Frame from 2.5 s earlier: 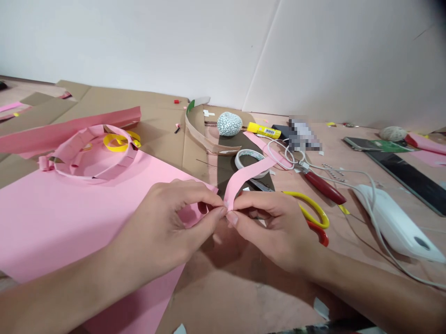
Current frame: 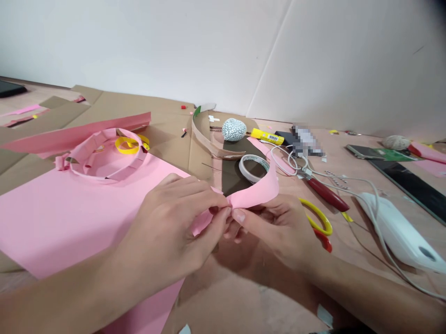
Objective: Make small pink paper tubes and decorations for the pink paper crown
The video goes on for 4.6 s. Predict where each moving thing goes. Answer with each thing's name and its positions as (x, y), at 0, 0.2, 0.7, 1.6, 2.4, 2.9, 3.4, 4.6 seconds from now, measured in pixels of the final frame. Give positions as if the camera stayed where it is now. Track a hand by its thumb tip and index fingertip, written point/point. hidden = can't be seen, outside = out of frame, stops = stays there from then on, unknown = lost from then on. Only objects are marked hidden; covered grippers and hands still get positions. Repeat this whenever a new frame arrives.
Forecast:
right hand: (232, 213)/(226, 222) (231, 214)/(229, 227) (230, 215)/(233, 230) (230, 213)/(232, 231) (232, 214)/(235, 233) (232, 217)/(235, 232) (234, 214)/(239, 233) (230, 212)/(232, 231)

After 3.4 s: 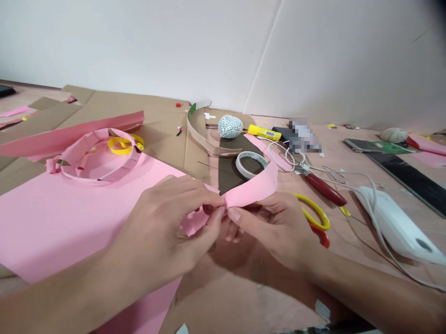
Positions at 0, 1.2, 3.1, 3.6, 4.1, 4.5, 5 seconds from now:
long pink paper strip: (257, 188) (256, 189) (251, 246) (216, 289) outside (157, 285) (176, 261)
right hand: (228, 214)/(234, 233) (224, 211)/(226, 231) (258, 329)/outside unknown

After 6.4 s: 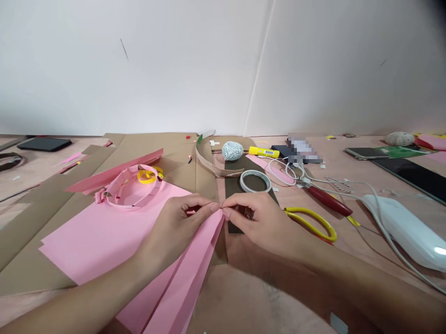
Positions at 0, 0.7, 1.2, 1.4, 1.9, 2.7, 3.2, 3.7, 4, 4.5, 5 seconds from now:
long pink paper strip: (192, 271) (208, 270) (214, 272) (226, 274) (225, 275) (225, 278) (223, 278) (222, 277) (221, 277) (202, 244) (213, 228)
left hand: (219, 204)/(224, 211) (227, 210)/(226, 212) (223, 205)/(225, 215) (222, 209)/(225, 212) (219, 213)/(227, 210) (222, 212)/(227, 210) (221, 214)/(227, 214) (221, 212)/(226, 212) (221, 212)/(224, 213) (199, 190)/(207, 193) (211, 180)/(215, 187)
right hand: (227, 209)/(220, 220) (229, 210)/(220, 216) (230, 210)/(223, 218) (231, 211)/(220, 218) (228, 212)/(216, 217) (230, 214)/(218, 217) (226, 214)/(217, 217) (227, 212)/(218, 221) (226, 211)/(217, 218) (205, 192)/(202, 202) (220, 184)/(214, 186)

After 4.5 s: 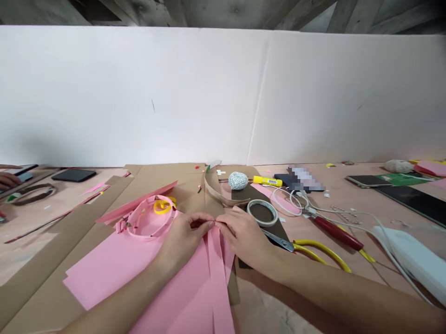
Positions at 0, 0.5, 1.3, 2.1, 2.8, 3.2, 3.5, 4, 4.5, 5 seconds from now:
long pink paper strip: (218, 278) (228, 261) (221, 276) (217, 230) (219, 230) (220, 235) (225, 242) (226, 239) (233, 231) (229, 232)
left hand: (215, 221)/(222, 224) (224, 211)/(229, 217) (210, 218)/(215, 221) (215, 207)/(219, 213) (218, 203)/(220, 211) (218, 206)/(220, 211) (219, 203)/(221, 212) (218, 202)/(221, 211) (222, 201)/(222, 207) (222, 204)/(223, 208)
right hand: (220, 222)/(217, 233) (233, 215)/(228, 216) (213, 213)/(215, 222) (214, 205)/(217, 214) (217, 205)/(218, 210) (217, 205)/(218, 210) (220, 206)/(219, 208) stops

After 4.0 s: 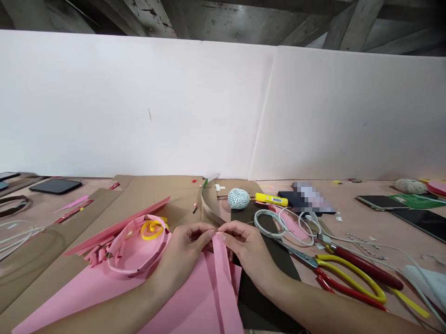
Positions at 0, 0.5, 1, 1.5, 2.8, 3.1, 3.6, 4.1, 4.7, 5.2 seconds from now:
long pink paper strip: (224, 283) (233, 273) (229, 274) (237, 274) (227, 284) (225, 283) (231, 280) (221, 273) (222, 270) (234, 266)
left hand: (215, 230)/(219, 241) (220, 230)/(220, 236) (219, 233)/(221, 237) (221, 232)/(223, 234) (218, 237)/(219, 245) (218, 238)/(219, 243) (220, 237)/(221, 240) (218, 236)/(218, 242) (218, 237)/(219, 242) (223, 249)/(223, 236)
right hand: (218, 233)/(217, 236) (221, 232)/(220, 232) (218, 234)/(217, 235) (220, 235)/(219, 223) (216, 236)/(218, 238) (216, 237)/(217, 239) (217, 238)/(218, 235) (216, 239)/(218, 239) (216, 238)/(216, 238) (220, 241)/(217, 220)

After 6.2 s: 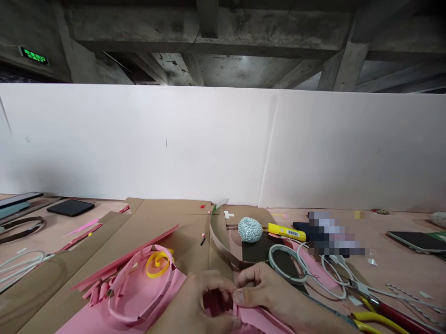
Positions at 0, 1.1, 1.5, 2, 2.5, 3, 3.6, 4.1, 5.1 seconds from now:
long pink paper strip: (258, 318) (240, 329) outside outside outside outside outside outside outside
left hand: (240, 325)/(240, 307) (234, 280)/(234, 289) (235, 278)/(237, 290) (235, 279)/(237, 288) (236, 279)/(238, 286) (236, 278)/(238, 286) (237, 278)/(240, 284) (238, 277)/(237, 284) (247, 307)/(248, 293)
right hand: (232, 300)/(232, 300) (229, 285)/(232, 288) (233, 286)/(235, 282) (232, 284)/(235, 284) (233, 282)/(234, 281) (236, 281)/(236, 279) (234, 282)/(235, 281) (235, 278)/(235, 278) (243, 302)/(231, 246)

